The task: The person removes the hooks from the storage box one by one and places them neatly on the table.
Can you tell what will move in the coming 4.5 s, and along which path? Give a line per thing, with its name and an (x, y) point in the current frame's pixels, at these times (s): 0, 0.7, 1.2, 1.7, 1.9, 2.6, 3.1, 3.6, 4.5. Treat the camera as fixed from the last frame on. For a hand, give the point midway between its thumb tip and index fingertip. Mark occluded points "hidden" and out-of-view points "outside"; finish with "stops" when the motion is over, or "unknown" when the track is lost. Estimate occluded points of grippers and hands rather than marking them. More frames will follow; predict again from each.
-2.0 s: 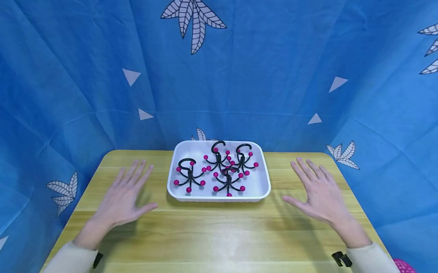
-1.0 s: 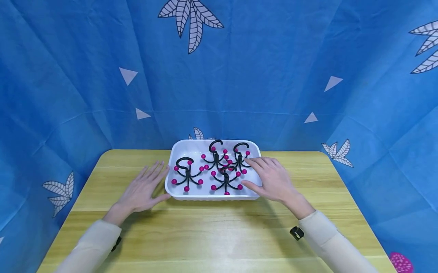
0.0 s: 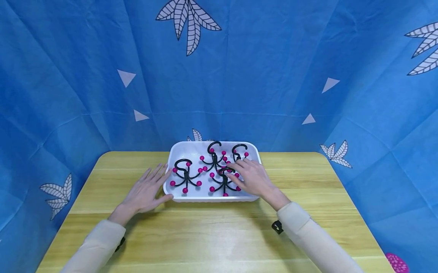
black hook with pink ball tips: (225, 180) (225, 180) (226, 179) (229, 177) (232, 176) (248, 168) (264, 164) (274, 161) (280, 160)
right hand: (228, 170) (228, 170) (229, 171) (232, 167) (234, 165) (253, 157) (269, 151) (281, 148) (286, 147)

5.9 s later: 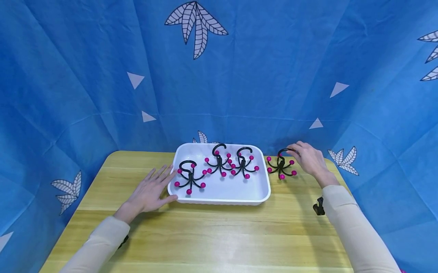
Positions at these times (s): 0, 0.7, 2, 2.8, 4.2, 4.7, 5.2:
right hand: (287, 151) (287, 149) (256, 148) (245, 149) (246, 152) (248, 152) (251, 151)

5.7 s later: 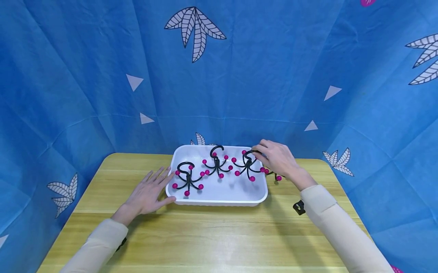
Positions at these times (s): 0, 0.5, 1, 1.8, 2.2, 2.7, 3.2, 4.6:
black hook with pink ball tips: (248, 164) (256, 167) (271, 170) (292, 172) (302, 174) (309, 175) (310, 174) (308, 168)
right hand: (253, 153) (263, 158) (278, 159) (300, 161) (309, 164) (317, 164) (318, 163) (314, 155)

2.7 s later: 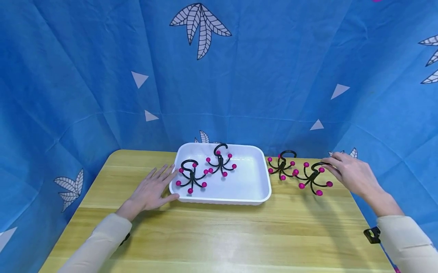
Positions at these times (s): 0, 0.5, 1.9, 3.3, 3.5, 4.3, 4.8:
right hand: (322, 165) (324, 163) (320, 156) (303, 152) (295, 151) (258, 151) (239, 152)

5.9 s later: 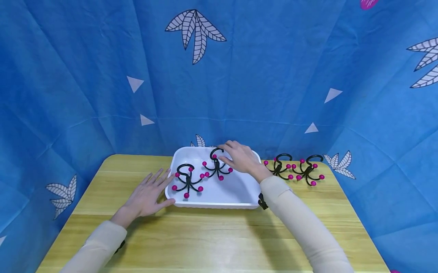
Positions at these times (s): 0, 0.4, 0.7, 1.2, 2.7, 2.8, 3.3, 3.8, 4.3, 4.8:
black hook with pink ball tips: (217, 165) (217, 165) (217, 165) (217, 164) (221, 170) (222, 170) (226, 169) (235, 170) (248, 172) (264, 175)
right hand: (220, 153) (217, 152) (216, 152) (218, 152) (225, 157) (225, 157) (231, 157) (242, 158) (256, 160) (272, 162)

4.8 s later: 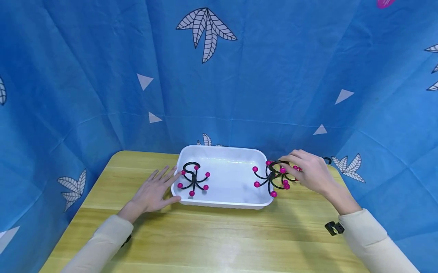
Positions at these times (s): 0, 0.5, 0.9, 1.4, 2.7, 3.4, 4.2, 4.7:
black hook with pink ball tips: (272, 176) (286, 183) (291, 189) (294, 195) (292, 201) stops
right hand: (280, 163) (297, 170) (303, 176) (305, 183) (302, 188) (300, 185) (289, 180) (264, 176)

